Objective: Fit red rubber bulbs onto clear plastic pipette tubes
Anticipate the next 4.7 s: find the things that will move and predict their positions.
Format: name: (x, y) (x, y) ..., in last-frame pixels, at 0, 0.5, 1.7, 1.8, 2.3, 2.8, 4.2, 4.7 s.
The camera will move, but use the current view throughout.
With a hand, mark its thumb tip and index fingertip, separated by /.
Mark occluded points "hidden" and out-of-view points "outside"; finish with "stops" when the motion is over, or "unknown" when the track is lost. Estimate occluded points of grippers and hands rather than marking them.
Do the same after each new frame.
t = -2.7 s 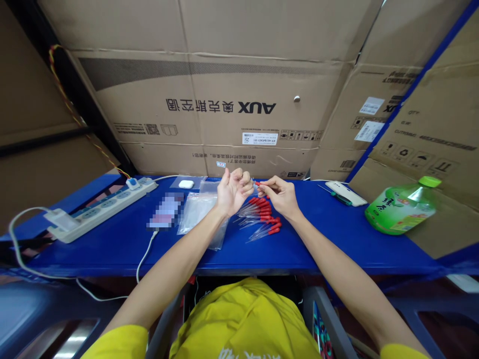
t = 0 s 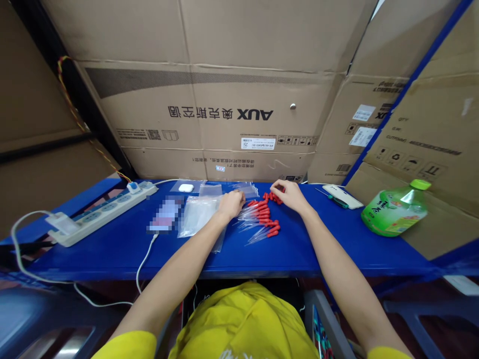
red rubber bulb: hidden hidden (284, 182) (277, 181) (265, 186) (264, 186) (262, 189) (261, 192)
left hand: (243, 201)/(245, 202) (238, 191)/(245, 182) (252, 189)/(252, 192) (253, 189)/(255, 192) (256, 187)/(259, 190) (257, 187)/(259, 188) (257, 191)/(257, 192) (256, 194)/(257, 195)
right hand: (272, 190)/(271, 192) (285, 187)/(283, 183) (280, 183)/(279, 181) (273, 184)/(272, 180) (262, 187)/(260, 185) (261, 188)/(262, 186) (260, 192)/(261, 191) (258, 195)/(258, 193)

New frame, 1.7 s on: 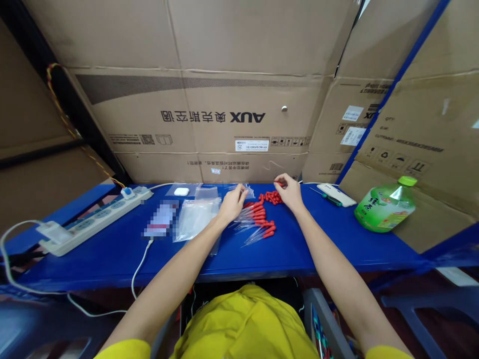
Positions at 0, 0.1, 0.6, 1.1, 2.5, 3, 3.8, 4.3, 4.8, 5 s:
red rubber bulb: (278, 182) (271, 182) (259, 187) (259, 187) (256, 191) (256, 194) (256, 190) (256, 191) (260, 186) (262, 185)
left hand: (247, 191)/(248, 194) (248, 191)/(250, 193) (251, 189)/(254, 192) (252, 189)/(254, 190) (252, 193)/(252, 194) (251, 195)/(252, 196) (251, 190)/(251, 192) (251, 193)/(252, 194) (250, 189)/(253, 189) (245, 182)/(245, 181)
right hand: (275, 184)/(274, 182) (268, 186)/(267, 182) (257, 188)/(255, 187) (256, 190)/(257, 188) (255, 193)/(256, 193) (253, 196)/(254, 195) (255, 191)/(255, 189) (254, 193)/(252, 193) (256, 189)/(257, 187) (258, 186)/(259, 184)

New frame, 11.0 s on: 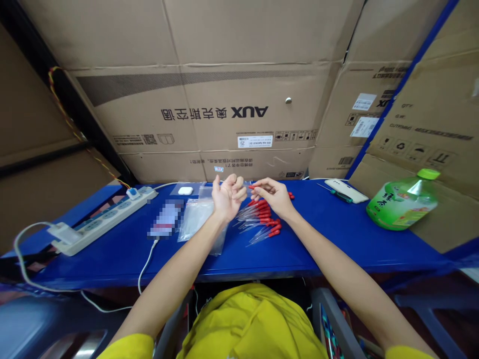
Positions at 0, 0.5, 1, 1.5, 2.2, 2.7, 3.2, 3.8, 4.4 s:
right hand: (255, 190)/(254, 187) (253, 193)/(254, 191) (252, 192)/(254, 191) (251, 192)/(253, 193) (252, 194)/(251, 189) (251, 194)/(251, 188) (249, 196)/(251, 193) stops

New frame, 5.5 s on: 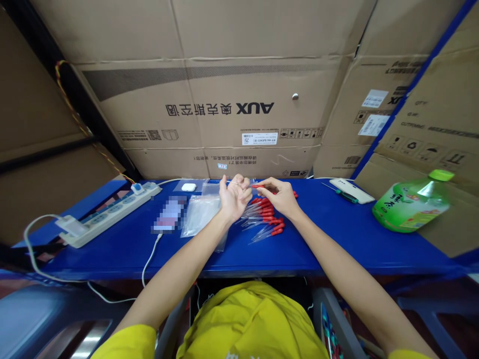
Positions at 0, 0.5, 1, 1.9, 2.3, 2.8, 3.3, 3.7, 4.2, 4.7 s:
red rubber bulb: (258, 185) (256, 187) (259, 189) (270, 186) (271, 187) (270, 193) (259, 201) (259, 201) (259, 201) hidden
clear plastic pipette tube: (249, 185) (248, 187) (250, 188) (259, 188) (261, 189) (255, 197) (247, 204) (247, 204) (247, 204) hidden
left hand: (226, 173)/(237, 184) (236, 174)/(234, 188) (237, 175)/(237, 187) (260, 191)/(258, 198) (260, 190)/(257, 199) (254, 188)/(256, 194) (248, 198)/(251, 196) (248, 200)/(251, 198) (244, 193)/(249, 192) (256, 188)/(256, 193)
right hand: (257, 190)/(256, 187) (256, 192)/(257, 188) (256, 193)/(256, 189) (269, 187)/(268, 185) (269, 188)/(268, 188) (268, 193)/(268, 192) (267, 208)/(267, 205) (268, 211)/(268, 206) (269, 209)/(273, 202) (287, 190)/(287, 188)

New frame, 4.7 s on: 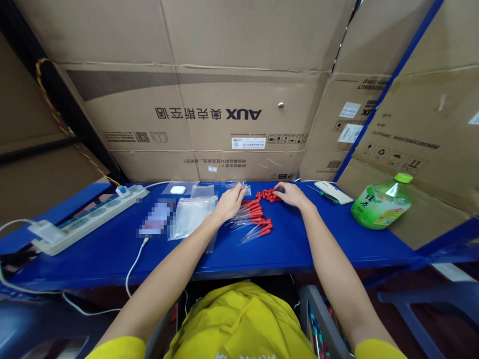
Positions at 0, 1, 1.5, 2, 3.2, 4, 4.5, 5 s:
red rubber bulb: hidden (284, 192) (285, 193) (258, 184) (254, 183) (252, 189) (256, 182) (247, 187)
left hand: (245, 191)/(245, 195) (247, 192)/(247, 198) (247, 192)/(247, 198) (246, 186)/(246, 195) (249, 186)/(253, 190) (248, 191)/(252, 190) (237, 176)/(241, 179) (212, 171)/(226, 186)
right hand: (275, 192)/(275, 190) (284, 197)/(281, 194) (285, 197)/(283, 193) (256, 188)/(255, 185) (252, 186)/(253, 183) (250, 191)/(249, 190) (253, 185)/(254, 183) (246, 192)/(247, 187)

